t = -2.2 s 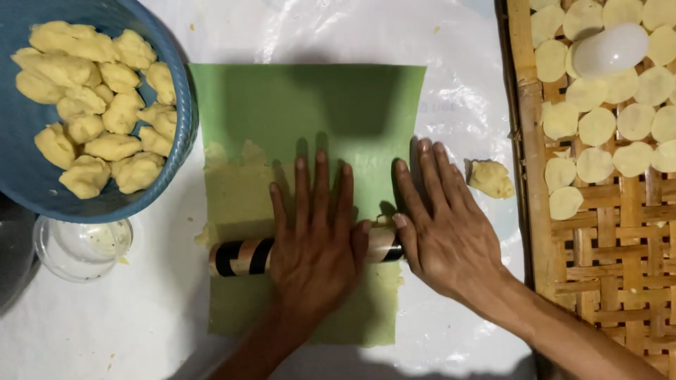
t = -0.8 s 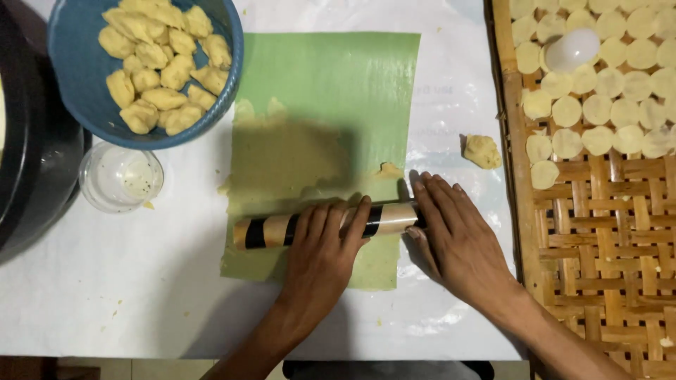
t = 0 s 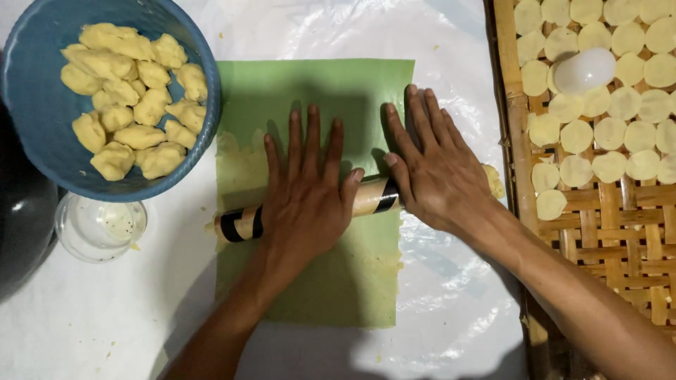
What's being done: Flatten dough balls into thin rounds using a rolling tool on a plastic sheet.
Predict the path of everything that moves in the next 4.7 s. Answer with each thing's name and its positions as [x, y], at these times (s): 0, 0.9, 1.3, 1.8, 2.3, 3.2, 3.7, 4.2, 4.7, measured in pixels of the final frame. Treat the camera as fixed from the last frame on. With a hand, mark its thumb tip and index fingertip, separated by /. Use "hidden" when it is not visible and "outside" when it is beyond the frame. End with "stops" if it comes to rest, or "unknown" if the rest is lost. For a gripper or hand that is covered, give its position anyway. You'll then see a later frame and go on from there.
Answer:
black-striped rolling tube: [336, 205] [338, 183] [333, 225] [331, 165] [333, 213] [341, 221] [340, 220] [340, 229] [344, 211]
left hand: [361, 172]/[338, 122] [340, 189]/[355, 161] [354, 234]/[339, 192] [351, 107]/[310, 53] [360, 207]/[339, 173] [387, 221]/[360, 171] [389, 222]/[355, 167] [389, 232]/[360, 176] [389, 233]/[373, 190]
right hand: [388, 156]/[388, 104] [425, 88]/[433, 42] [400, 214]/[421, 161] [397, 83]/[428, 22] [395, 85]/[446, 3] [409, 223]/[421, 165] [403, 225]/[418, 167] [405, 229]/[420, 170] [414, 229]/[422, 185]

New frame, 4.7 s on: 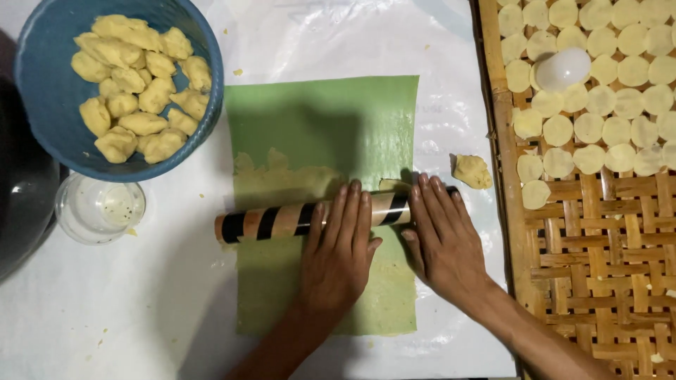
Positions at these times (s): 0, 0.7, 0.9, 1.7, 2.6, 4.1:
black-striped rolling tube: [338, 214] [334, 140] [335, 153] [345, 208] [350, 152] [295, 120]
small yellow dough lump: [472, 171] [472, 171] [472, 171] [472, 171] hidden [484, 136]
left hand: [382, 236]/[366, 193] [367, 70]/[342, 33] [376, 157]/[351, 138] [385, 209]/[357, 158] [377, 67]/[330, 9] [321, 131]/[279, 116]
right hand: [405, 231]/[413, 188] [403, 48]/[412, 18] [420, 55]/[420, 47] [406, 208]/[420, 160] [402, 78]/[423, 29] [496, 160]/[493, 144]

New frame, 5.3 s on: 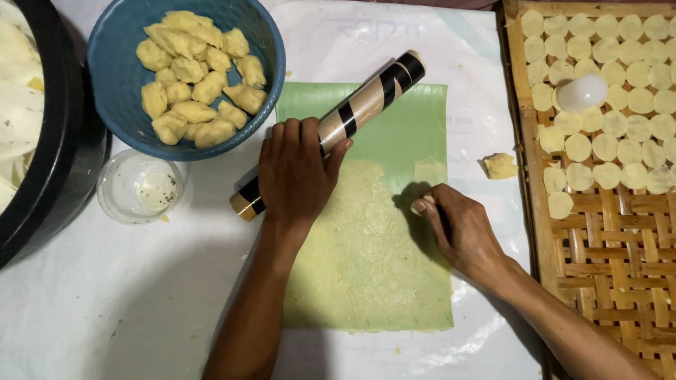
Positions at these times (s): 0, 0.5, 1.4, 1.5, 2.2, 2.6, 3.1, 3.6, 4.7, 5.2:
black-striped rolling tube: [327, 135] [329, 135] [328, 133] [328, 133] [355, 235] [358, 247] [363, 239] [360, 216] [367, 203] [367, 218]
tiny pinch of dough: [427, 201] [410, 213] [399, 217] [397, 216] [411, 184] stops
left hand: [354, 140]/[316, 130] [356, 140]/[317, 130] [356, 138]/[318, 129] [358, 139]/[318, 128] [378, 248]/[354, 218] [371, 253]/[361, 221] [388, 245]/[364, 193] [382, 188]/[360, 146] [387, 182]/[373, 145] [392, 219]/[369, 175]
right hand: [424, 207]/[427, 212] [405, 221]/[401, 213] [396, 215]/[399, 208] [397, 216]/[397, 214] [433, 247]/[437, 213] [433, 257]/[423, 225] [419, 258]/[435, 206] [418, 201]/[427, 157] [424, 201]/[424, 164] [424, 231]/[434, 187]

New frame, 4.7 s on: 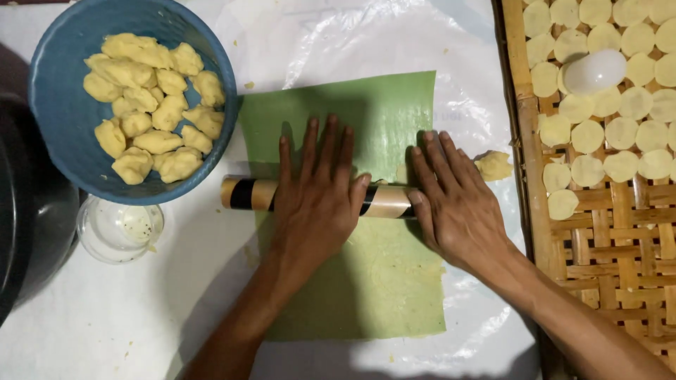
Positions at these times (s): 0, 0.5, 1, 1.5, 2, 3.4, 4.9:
black-striped rolling tube: [346, 199] [348, 216] [348, 230] [347, 195] [352, 155] [376, 257] [339, 186]
left hand: [368, 175]/[350, 129] [377, 214]/[348, 165] [377, 244]/[353, 194] [383, 199]/[350, 152] [369, 90]/[324, 35] [413, 274]/[381, 227] [364, 150]/[338, 102]
right hand: [412, 193]/[414, 148] [411, 229]/[425, 176] [405, 241]/[419, 195] [388, 194]/[407, 138] [404, 62]/[417, 8] [421, 263]/[422, 212] [397, 150]/[404, 99]

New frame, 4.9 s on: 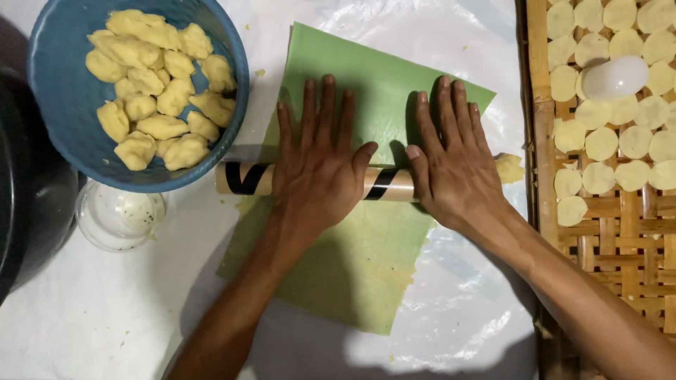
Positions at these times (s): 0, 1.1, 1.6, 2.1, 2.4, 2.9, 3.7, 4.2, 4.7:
black-striped rolling tube: [346, 183] [354, 197] [350, 177] [354, 137] [336, 190] [350, 267] [372, 277] [384, 292] [366, 260]
left hand: [374, 146]/[350, 93] [396, 179]/[355, 113] [398, 176]/[366, 121] [395, 162]/[364, 121] [346, 200]/[345, 169] [362, 236]/[318, 194] [410, 286]/[358, 235] [387, 309]/[374, 275] [341, 252]/[313, 211]
right hand: [411, 148]/[421, 93] [420, 171]/[446, 109] [403, 166]/[424, 107] [426, 60]/[433, 48] [432, 43]/[447, 25] [360, 219]/[362, 153] [387, 235]/[375, 186] [410, 255]/[399, 216] [349, 210]/[337, 161]

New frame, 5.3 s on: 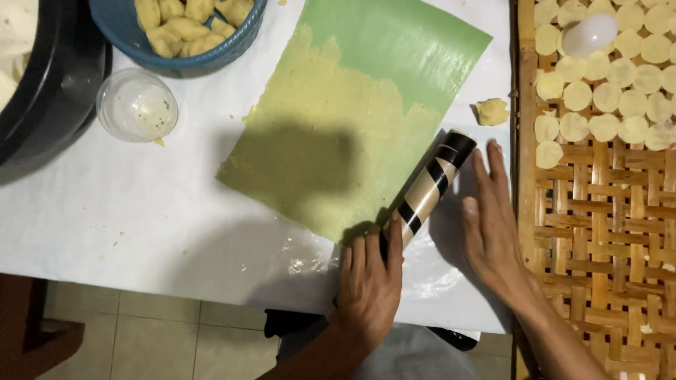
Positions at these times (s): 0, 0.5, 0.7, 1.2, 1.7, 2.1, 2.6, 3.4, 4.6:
black-striped rolling tube: [402, 224] [316, 254] [323, 256] [315, 259] [314, 257] [307, 250] [304, 241] [293, 240] [286, 248]
green plastic sheet with flattened dough: [353, 108] [359, 114] [358, 121] [353, 124] [353, 122] [356, 117] [358, 117] [359, 117] [356, 104]
thin dough scrap: [398, 227] [398, 227] [398, 227] [404, 225] [410, 222] [406, 227] [404, 220] [410, 204] [411, 203]
left hand: [395, 246]/[392, 214] [342, 298]/[329, 257] [365, 304]/[356, 264] [363, 312]/[355, 265] [360, 312]/[348, 258] [355, 309]/[344, 262] [359, 293]/[340, 232] [362, 274]/[344, 212] [348, 287]/[333, 236]
right hand: [470, 200]/[481, 151] [399, 274]/[382, 260] [396, 265]/[392, 256] [399, 269]/[392, 262] [410, 237]/[409, 231] [428, 232]/[427, 224] [419, 206]/[413, 197] [430, 195]/[420, 181] [437, 196]/[423, 183]

